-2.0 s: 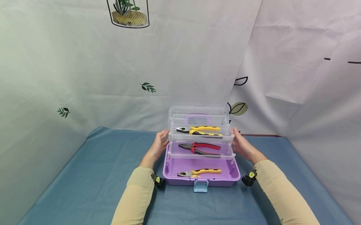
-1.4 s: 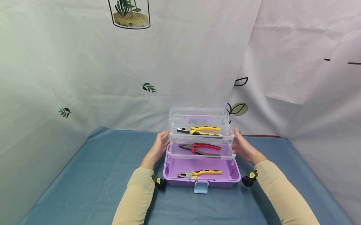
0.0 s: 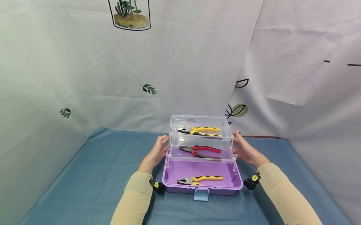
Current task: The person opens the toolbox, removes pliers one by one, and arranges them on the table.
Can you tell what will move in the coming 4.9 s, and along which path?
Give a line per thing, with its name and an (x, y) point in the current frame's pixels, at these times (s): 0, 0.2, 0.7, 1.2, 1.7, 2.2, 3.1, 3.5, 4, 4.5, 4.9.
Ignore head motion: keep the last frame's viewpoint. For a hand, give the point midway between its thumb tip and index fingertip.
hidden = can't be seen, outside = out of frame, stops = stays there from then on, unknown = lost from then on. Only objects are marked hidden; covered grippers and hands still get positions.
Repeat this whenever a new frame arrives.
left hand: (165, 138) (165, 138) (164, 138) (164, 139) (166, 141) (165, 144) (166, 149) (166, 153) stops
right hand: (231, 134) (231, 134) (230, 135) (230, 136) (230, 136) (229, 137) (229, 140) (230, 142) (229, 140) (225, 138) (215, 138)

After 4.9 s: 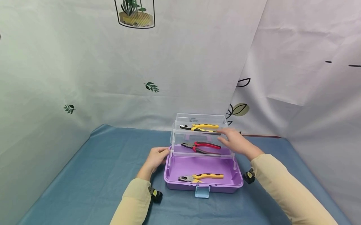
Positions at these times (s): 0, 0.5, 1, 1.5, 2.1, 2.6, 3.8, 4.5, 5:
right hand: (216, 135) (212, 132) (211, 132) stops

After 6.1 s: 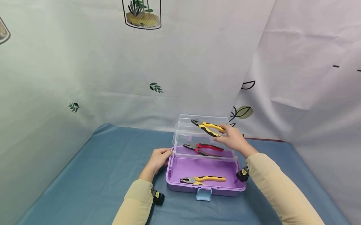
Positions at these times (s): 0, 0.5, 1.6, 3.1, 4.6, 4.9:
yellow and black pliers: (208, 128) (210, 127) (217, 127) (229, 129) (234, 134) (234, 134)
right hand: (214, 132) (217, 134) (224, 133) (236, 138) (241, 143) (241, 144)

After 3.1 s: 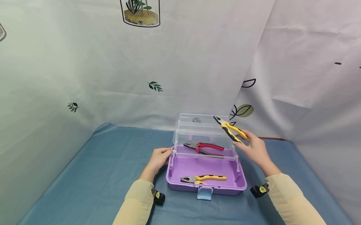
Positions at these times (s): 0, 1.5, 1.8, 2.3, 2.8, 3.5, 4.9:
yellow and black pliers: (230, 128) (234, 133) (234, 133) (235, 132) (235, 133) (242, 136) (250, 149)
right hand: (237, 137) (241, 142) (241, 143) (240, 146) (240, 145) (246, 149) (255, 163)

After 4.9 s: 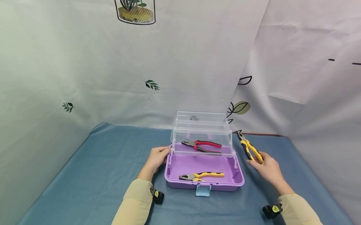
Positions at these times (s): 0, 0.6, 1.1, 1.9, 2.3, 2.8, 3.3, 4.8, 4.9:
yellow and black pliers: (248, 146) (250, 150) (250, 154) (249, 157) (248, 157) stops
right hand: (252, 159) (255, 163) (256, 165) (255, 167) (254, 168) (254, 169) (253, 172) (249, 163) (248, 161)

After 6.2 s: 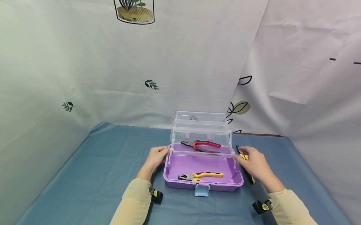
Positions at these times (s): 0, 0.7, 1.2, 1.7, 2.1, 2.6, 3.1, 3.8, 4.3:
right hand: (236, 153) (231, 150) (225, 147) (218, 146) (214, 147) (211, 148) (212, 149) (211, 148) (209, 147)

